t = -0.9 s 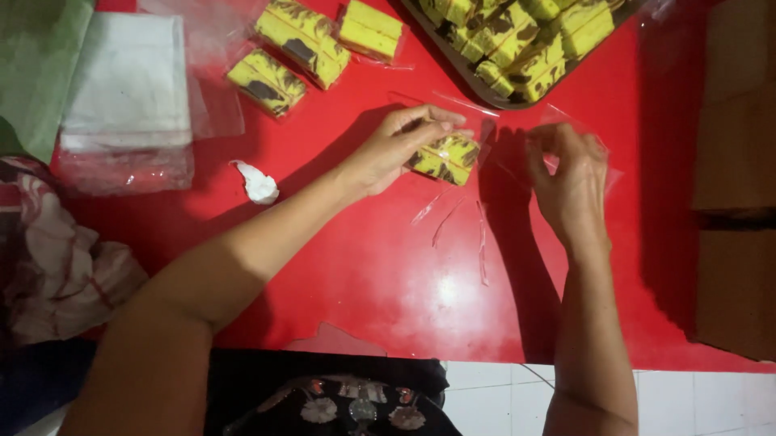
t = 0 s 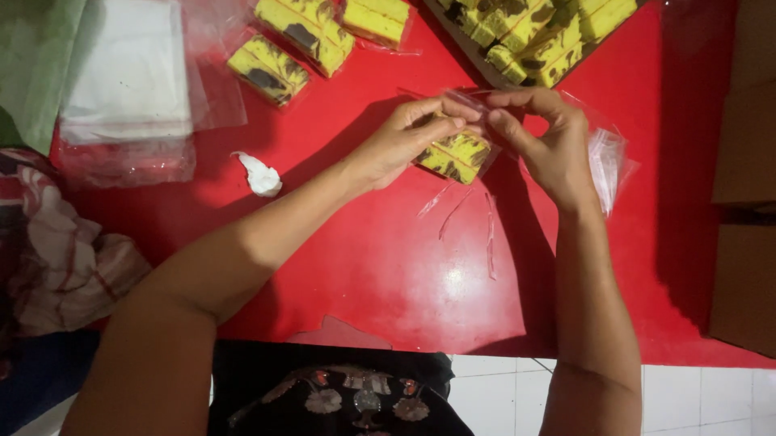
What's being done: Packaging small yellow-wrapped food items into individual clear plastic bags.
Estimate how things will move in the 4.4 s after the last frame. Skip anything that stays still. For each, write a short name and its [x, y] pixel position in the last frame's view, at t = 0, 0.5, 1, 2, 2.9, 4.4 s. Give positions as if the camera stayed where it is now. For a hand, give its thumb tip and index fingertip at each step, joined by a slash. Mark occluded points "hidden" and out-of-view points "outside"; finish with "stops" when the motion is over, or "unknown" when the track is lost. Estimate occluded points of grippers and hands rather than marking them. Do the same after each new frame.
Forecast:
yellow marbled cake slice in clear plastic bag: [456, 153] [457, 154] [451, 150] [446, 156] [474, 162] hidden
left hand: [465, 118]/[477, 106] [467, 124]/[481, 104] [457, 115]/[466, 111] [438, 122]/[465, 114] [475, 161]/[483, 118] [304, 2]/outside
right hand: [484, 116]/[490, 95] [499, 112]/[504, 115] [474, 135]/[486, 133] [471, 160]/[480, 157] [504, 165]/[521, 141] [502, 288]/[518, 263]

